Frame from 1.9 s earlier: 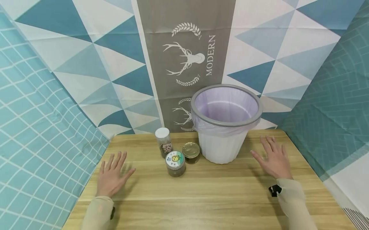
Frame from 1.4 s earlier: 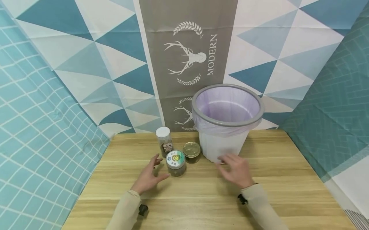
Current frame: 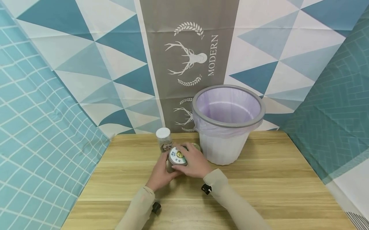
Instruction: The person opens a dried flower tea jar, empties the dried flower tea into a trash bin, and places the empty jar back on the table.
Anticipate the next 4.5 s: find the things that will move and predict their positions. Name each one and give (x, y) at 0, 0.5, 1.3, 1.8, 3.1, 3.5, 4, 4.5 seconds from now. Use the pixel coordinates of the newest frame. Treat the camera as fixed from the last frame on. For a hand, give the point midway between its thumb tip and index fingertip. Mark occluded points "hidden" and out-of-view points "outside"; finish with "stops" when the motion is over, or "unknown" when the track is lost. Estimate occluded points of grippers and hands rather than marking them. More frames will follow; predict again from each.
round jar lid with colorful label: (179, 155) (184, 150) (189, 154) (191, 156) stops
left hand: (174, 162) (179, 158) (181, 162) (182, 163) stops
right hand: (170, 156) (174, 152) (179, 154) (180, 155) (181, 160) stops

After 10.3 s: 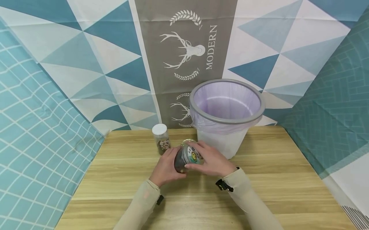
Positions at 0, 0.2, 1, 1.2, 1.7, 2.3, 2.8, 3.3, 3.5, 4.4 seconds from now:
round jar lid with colorful label: (193, 156) (194, 156) (194, 156) (195, 156) (198, 155) (202, 157) (204, 162) (203, 168) (203, 170) (203, 174)
right hand: (182, 155) (183, 156) (183, 158) (184, 158) (188, 157) (194, 159) (198, 164) (195, 169) (194, 170) (198, 174)

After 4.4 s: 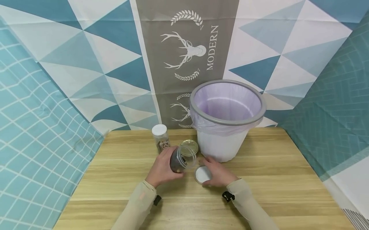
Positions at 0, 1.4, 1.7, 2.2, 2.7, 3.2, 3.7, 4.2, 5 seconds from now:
clear plastic tea jar: (183, 159) (174, 107) (179, 90) (189, 70) (201, 72) (203, 78) (204, 78) (208, 79) (210, 79)
dark dried flower tea: (177, 162) (169, 110) (173, 93) (183, 74) (196, 75) (201, 82) (202, 83) (205, 84) (207, 84)
left hand: (178, 162) (172, 109) (176, 92) (186, 73) (196, 73) (199, 77) (200, 76) (203, 76) (204, 76)
right hand: (198, 175) (222, 123) (223, 118) (224, 122) stops

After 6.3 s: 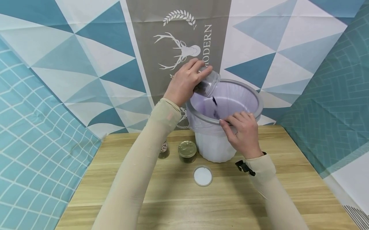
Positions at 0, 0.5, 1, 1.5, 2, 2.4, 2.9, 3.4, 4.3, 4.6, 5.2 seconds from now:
clear plastic tea jar: (206, 81) (207, 81) (208, 83) (208, 83) (209, 84) (210, 84) (210, 84) (210, 84) (211, 86) (211, 86) (202, 89)
dark dried flower tea: (202, 86) (203, 87) (203, 88) (206, 92) (202, 89) (204, 90) (206, 93) (214, 114) hidden hidden hidden
left hand: (200, 70) (203, 70) (205, 71) (206, 72) (206, 72) (207, 71) (208, 72) (208, 72) (209, 74) (207, 74) (197, 83)
right hand: (220, 122) (220, 122) (219, 122) (219, 122) (219, 122) (219, 122) (219, 122) (219, 123) (219, 122) (220, 122) (221, 113)

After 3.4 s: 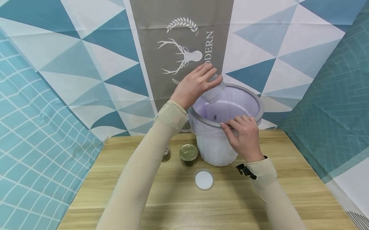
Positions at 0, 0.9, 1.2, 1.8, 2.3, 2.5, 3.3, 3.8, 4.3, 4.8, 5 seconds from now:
clear plastic tea jar: (212, 88) (213, 90) (213, 89) (204, 93) (204, 105) (204, 112) (193, 125) (180, 139) (171, 157) (168, 169) (168, 170)
left hand: (209, 77) (210, 78) (209, 78) (199, 87) (199, 102) (200, 110) (190, 123) (175, 139) (167, 157) (166, 169) (167, 171)
right hand: (221, 126) (221, 125) (221, 125) (222, 117) (212, 109) (208, 112) (195, 124) (179, 139) (168, 155) (164, 165) (164, 168)

